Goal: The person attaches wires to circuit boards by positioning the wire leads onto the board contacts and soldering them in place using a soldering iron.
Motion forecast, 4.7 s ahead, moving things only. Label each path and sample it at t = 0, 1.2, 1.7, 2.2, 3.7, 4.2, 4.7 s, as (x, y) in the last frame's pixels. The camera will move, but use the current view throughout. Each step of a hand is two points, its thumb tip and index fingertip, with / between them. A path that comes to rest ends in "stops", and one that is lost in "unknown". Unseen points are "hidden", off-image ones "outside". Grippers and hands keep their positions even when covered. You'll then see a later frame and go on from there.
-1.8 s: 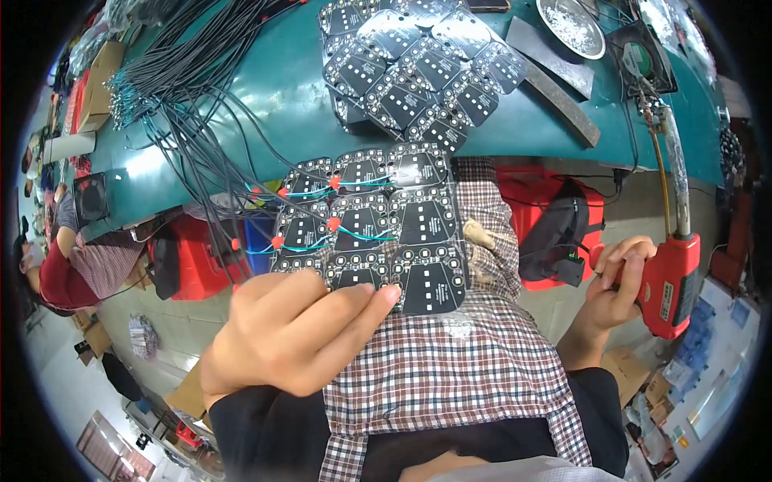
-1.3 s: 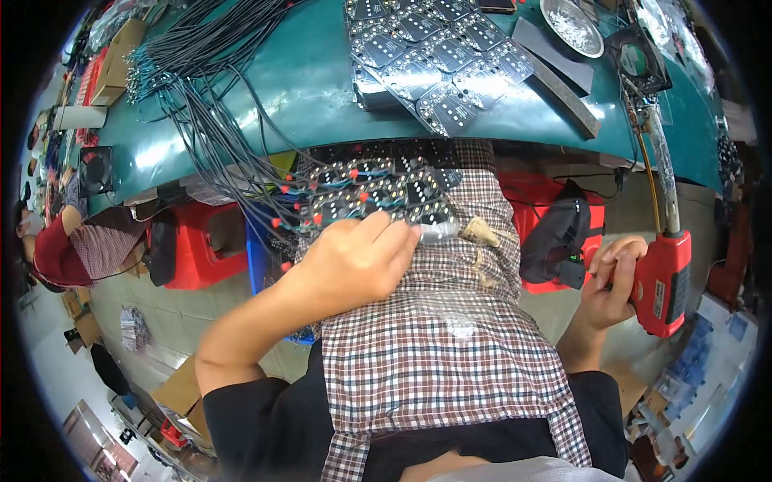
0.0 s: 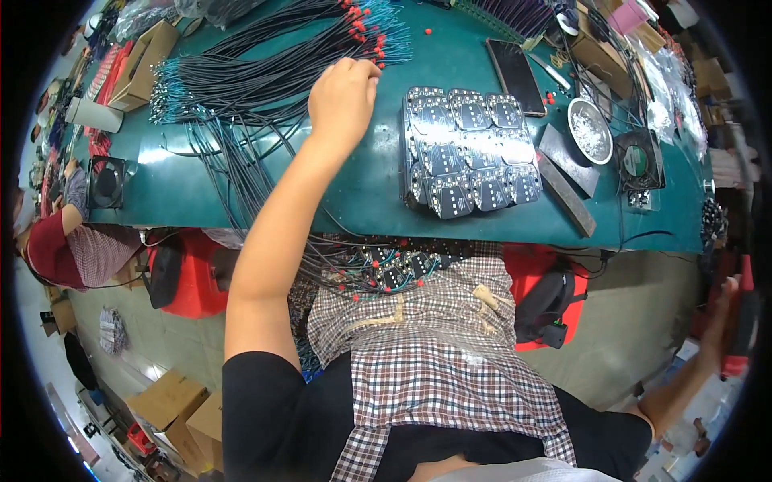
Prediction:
red soldering gun: hidden (532, 229) (536, 240) (529, 298) (538, 304) (544, 305) (560, 290)
black cable with red grommet: hidden (384, 220) (385, 216) (385, 219) (387, 238) (390, 237) (370, 227)
left hand: (380, 83)/(378, 77) (408, 223)/(396, 225) (408, 212)/(395, 218) (410, 215)/(396, 223) (409, 223)/(403, 222) (411, 224)/(404, 224) (360, 119)/(349, 106)

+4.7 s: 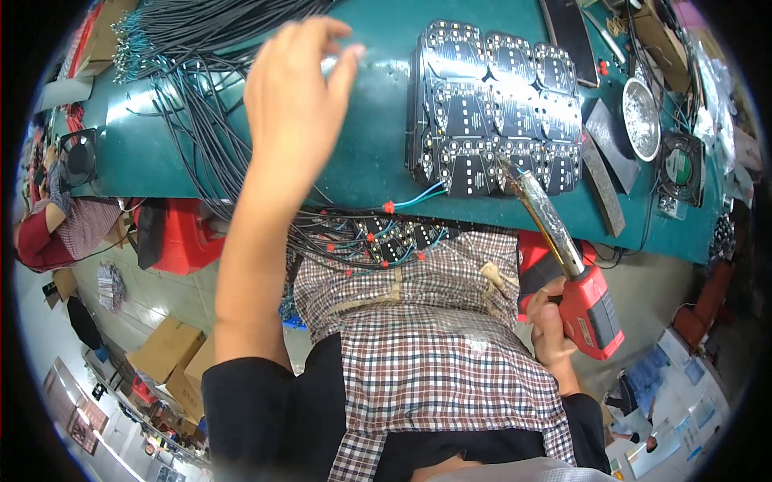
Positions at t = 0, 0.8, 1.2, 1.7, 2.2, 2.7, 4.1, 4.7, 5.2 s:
red soldering gun: (580, 283) (589, 258) (580, 251) (581, 242) (566, 274) (543, 271) (531, 272) (570, 266) (565, 254)
black cable with red grommet: hidden hidden outside (357, 77) (349, 126) (345, 144) (343, 149) (317, 151) (317, 151)
left hand: (363, 55)/(349, 40) outside outside (391, 82)/(379, 86) (398, 135)/(374, 139) (391, 148)/(371, 153) (373, 163)/(362, 156) (322, 51)/(313, 40) outside
right hand: (535, 308)/(531, 302) (550, 288)/(548, 272) (543, 283)/(547, 264) (530, 278)/(536, 260) (513, 312)/(525, 290) (499, 315)/(508, 294) (488, 319)/(494, 293) (513, 303)/(513, 295) (512, 295)/(512, 291)

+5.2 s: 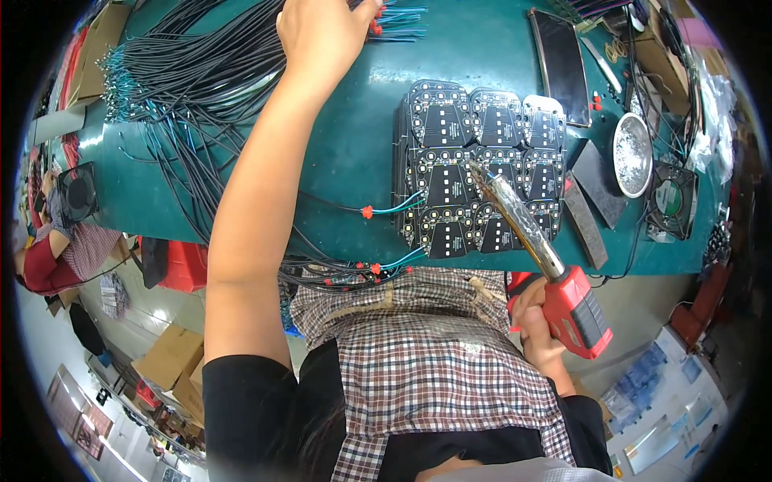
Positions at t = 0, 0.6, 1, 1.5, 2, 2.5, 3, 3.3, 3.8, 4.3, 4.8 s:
red soldering gun: (563, 283) (562, 270) (537, 256) (530, 248) (547, 259) (538, 258) (536, 256) (557, 261) (578, 258) (587, 260) (582, 255)
black cable with red grommet: (374, 28) (365, 135) (360, 153) (363, 153) (366, 156) (387, 153) (389, 151) (391, 149) (356, 160) stops
black cable with red grommet: hidden hidden hidden hidden hidden hidden hidden hidden hidden (373, 8) (413, 133)
left hand: (384, 0)/outside (397, 127)/(375, 133) (401, 142)/(388, 146) (404, 140)/(387, 148) (405, 144)/(393, 145) (404, 155)/(396, 154) (399, 152)/(392, 155) (401, 147)/(392, 143) (378, 5)/(366, 2) (386, 12)/(375, 6) (457, 133)/(442, 132)
right hand: (516, 313)/(517, 309) (509, 304)/(513, 296) (490, 294)/(499, 274) (488, 289)/(496, 269) (494, 297)/(503, 277) (491, 299)/(499, 281) (492, 297)/(499, 278) (508, 291)/(514, 290) (529, 288)/(531, 291) (540, 284)/(538, 289) (539, 279)/(538, 284)

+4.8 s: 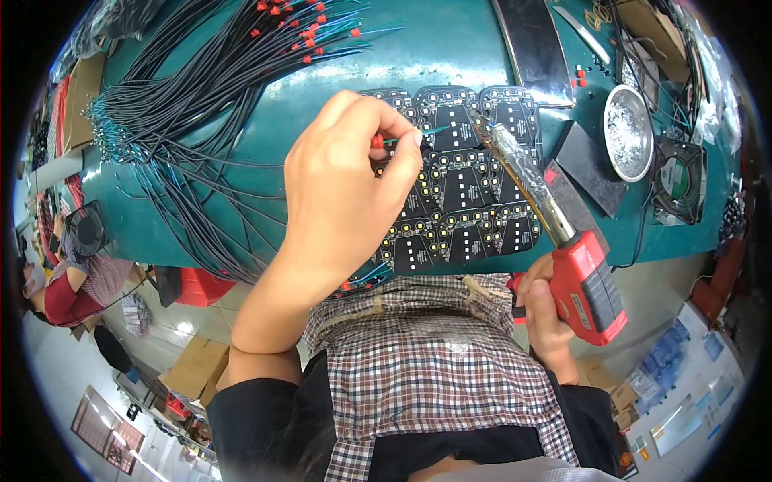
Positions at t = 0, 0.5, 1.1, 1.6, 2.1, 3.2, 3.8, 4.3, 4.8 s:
red soldering gun: (575, 252) (544, 254) (553, 253) (549, 251) (561, 255) (569, 260) (581, 261) (575, 284) (548, 290)
black cable with red grommet: (378, 142) (372, 158) (375, 158) (379, 157) (381, 158) (390, 161) (385, 148) stops
black cable with red grommet: (356, 33) (356, 33) (356, 33) (356, 33) (356, 33) (356, 33) (369, 29) (398, 197) (399, 209)
left hand: (415, 139)/(397, 141) (408, 144)/(390, 155) (412, 143)/(394, 154) (414, 141)/(396, 152) (415, 141)/(398, 152) (420, 150)/(408, 151) (382, 31)/(371, 24) (427, 178)/(415, 176) (429, 193)/(412, 199)
right hand: (528, 281)/(529, 285) (497, 295)/(508, 273) (503, 296)/(513, 274) (503, 293)/(514, 273) (509, 294)/(518, 278) (517, 295)/(524, 281) (535, 287)/(540, 292) (522, 312)/(531, 297) (511, 320)/(520, 304)

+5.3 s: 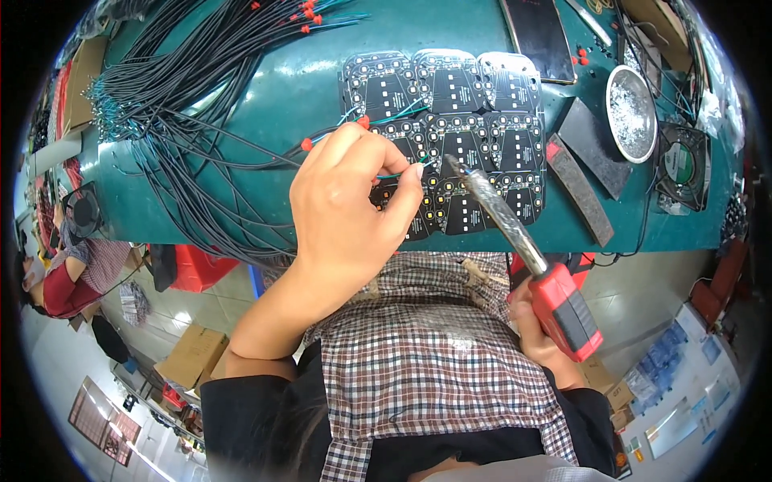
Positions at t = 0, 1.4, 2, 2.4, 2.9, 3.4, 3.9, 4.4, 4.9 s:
red soldering gun: (548, 281) (548, 284) (577, 277) (571, 282) (558, 298) (530, 292) stops
black cable with red grommet: (376, 180) (399, 183) (371, 160) stops
black cable with red grommet: hidden hidden hidden (319, 15) (393, 231) (392, 212) (394, 209) stops
left hand: (410, 171)/(393, 176) (421, 177)/(408, 180) (371, 81)/(355, 80) (333, 11)/(324, 4) (418, 211)/(406, 214) (412, 199)/(395, 203) (412, 198)/(395, 201) (415, 205)/(402, 205) (417, 204)/(403, 207)
right hand: (503, 311)/(511, 294) (505, 315)/(512, 298) (527, 304)/(527, 295) (522, 305)/(524, 292) (511, 318)/(518, 306) (496, 319)/(504, 305) stops

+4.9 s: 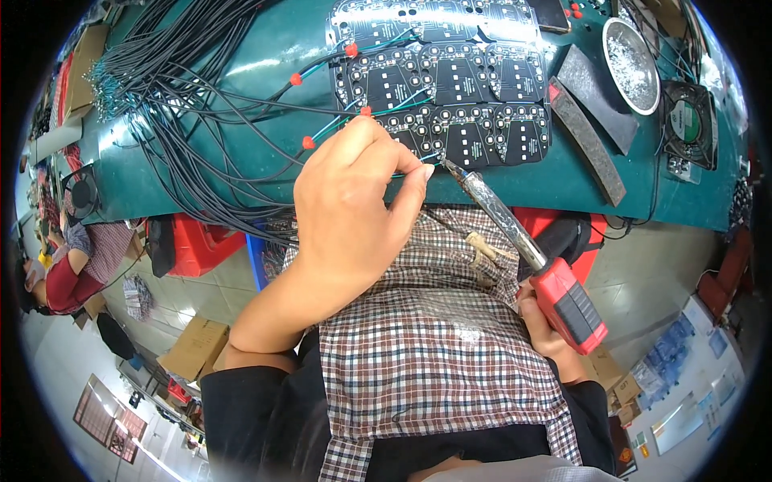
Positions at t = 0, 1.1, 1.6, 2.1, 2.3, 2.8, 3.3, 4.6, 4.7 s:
red soldering gun: (549, 275) (548, 271) (561, 270) (587, 265) (605, 255) (624, 238) (629, 225) (574, 239) (582, 240)
black cable with red grommet: (398, 175) (433, 159) (432, 159) (426, 164) (426, 164) (426, 164) (426, 164) hidden hidden
black cable with red grommet: hidden hidden hidden hidden hidden hidden outside (410, 89) (410, 88)
left hand: (418, 172)/(403, 175) (418, 174)/(417, 165) (415, 174)/(420, 164) (410, 178)/(426, 143) (439, 182)/(456, 112) (359, 40)/(360, 17) outside (440, 86)/(417, 83) (440, 85)/(417, 83)
right hand: (511, 303)/(520, 288) (510, 301)/(520, 282) (514, 302)/(525, 283) (532, 290)/(539, 274) (553, 279)/(562, 252) (582, 260)/(586, 234) (583, 251)/(586, 225) (522, 274)/(534, 254) (523, 275)/(536, 254)

